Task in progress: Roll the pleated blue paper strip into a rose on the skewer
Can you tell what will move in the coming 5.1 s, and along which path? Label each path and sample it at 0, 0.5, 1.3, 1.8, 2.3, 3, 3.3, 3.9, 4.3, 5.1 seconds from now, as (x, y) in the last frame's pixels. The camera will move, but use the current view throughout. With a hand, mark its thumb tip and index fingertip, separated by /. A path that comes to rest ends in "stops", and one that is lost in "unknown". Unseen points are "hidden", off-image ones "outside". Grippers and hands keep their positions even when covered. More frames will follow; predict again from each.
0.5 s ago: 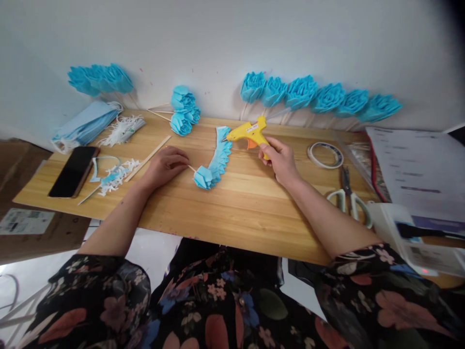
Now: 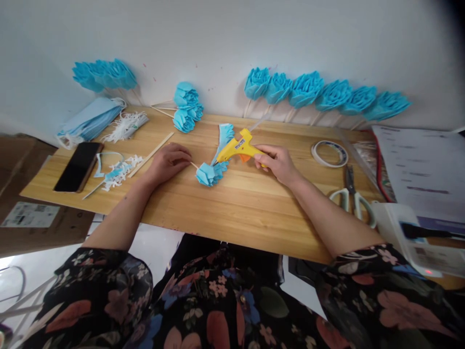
yellow hot glue gun: (240, 146) (238, 149) (240, 146) (242, 143) (238, 150) (239, 157) (247, 146) (246, 152) (244, 154) (248, 147)
right hand: (251, 155)/(245, 153) (251, 157)/(244, 156) (252, 155)/(245, 153) (253, 153)/(246, 152) (252, 158)/(245, 155) (252, 169)/(242, 159) (258, 160)/(251, 154) (258, 165)/(251, 159) (257, 166)/(250, 159) (259, 161)/(253, 155)

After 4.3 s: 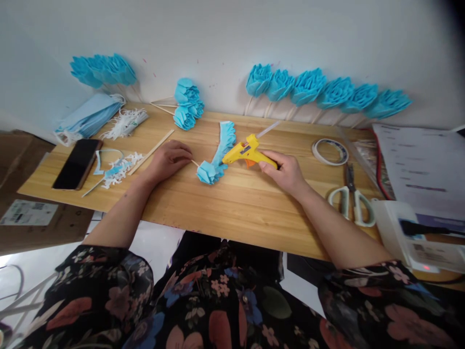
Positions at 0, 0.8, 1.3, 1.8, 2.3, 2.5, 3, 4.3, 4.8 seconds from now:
yellow hot glue gun: (246, 151) (249, 145) (247, 146) (244, 148) (250, 143) (251, 141) (252, 139) (256, 138) (251, 142)
right hand: (258, 163)/(252, 157) (261, 159)/(254, 153) (258, 160)/(251, 152) (256, 163)/(248, 154) (259, 157)/(254, 148) (260, 155)/(255, 148) (261, 154)/(255, 147) (263, 151)/(259, 146) (261, 156)/(256, 148)

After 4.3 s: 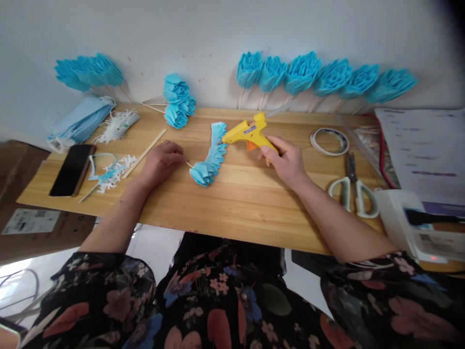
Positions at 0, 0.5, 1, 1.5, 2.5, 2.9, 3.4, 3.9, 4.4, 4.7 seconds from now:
yellow hot glue gun: (249, 132) (245, 136) (242, 141) (239, 144) stops
right hand: (257, 145)/(253, 141) (255, 150)/(250, 143) (255, 155)/(247, 147) (252, 158)/(244, 149) stops

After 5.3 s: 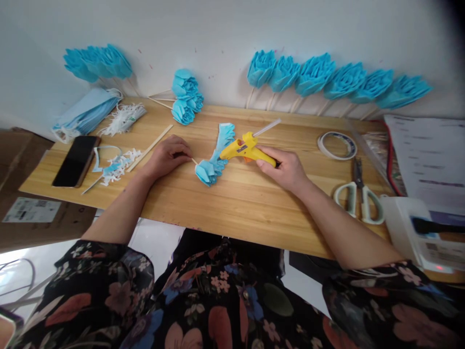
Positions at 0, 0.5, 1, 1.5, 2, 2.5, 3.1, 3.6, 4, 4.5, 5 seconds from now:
yellow hot glue gun: (243, 148) (248, 141) (243, 148) (248, 142) (243, 147) (251, 139) (250, 140) (249, 141) (248, 141) (250, 139) (247, 142)
right hand: (255, 162)/(248, 150) (260, 159)/(252, 148) (257, 163)/(249, 153) (260, 159)/(253, 148) (256, 162)/(250, 155) (262, 154)/(257, 147) (262, 155)/(256, 150) stops

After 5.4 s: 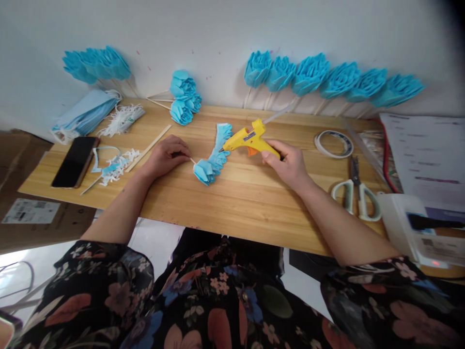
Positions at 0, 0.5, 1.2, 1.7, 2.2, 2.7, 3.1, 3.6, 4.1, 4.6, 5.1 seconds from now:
yellow hot glue gun: (248, 139) (260, 125) (249, 137) (254, 132) (249, 137) (249, 138) (253, 133) (249, 137) (252, 133) (248, 137) (256, 129)
right hand: (260, 153)/(254, 148) (266, 140)/(262, 143) (259, 152)/(255, 147) (263, 148)/(260, 149) (260, 152)/(254, 148) (259, 153)/(254, 146) (263, 149)/(258, 148) (259, 153)/(253, 147) (260, 148)/(258, 148) (259, 153)/(254, 148) (263, 145)/(261, 147)

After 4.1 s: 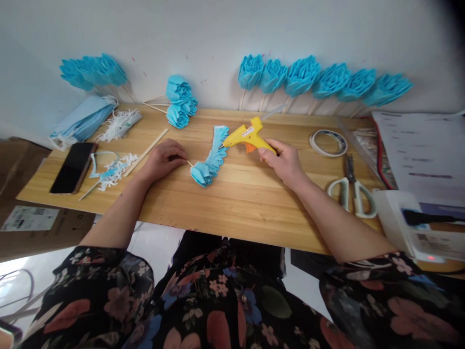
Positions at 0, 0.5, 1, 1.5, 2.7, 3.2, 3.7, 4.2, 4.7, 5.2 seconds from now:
blue paper rose on skewer with trailing pleated strip: (208, 167) (208, 167) (209, 166) (211, 165) (213, 158) (210, 162) stops

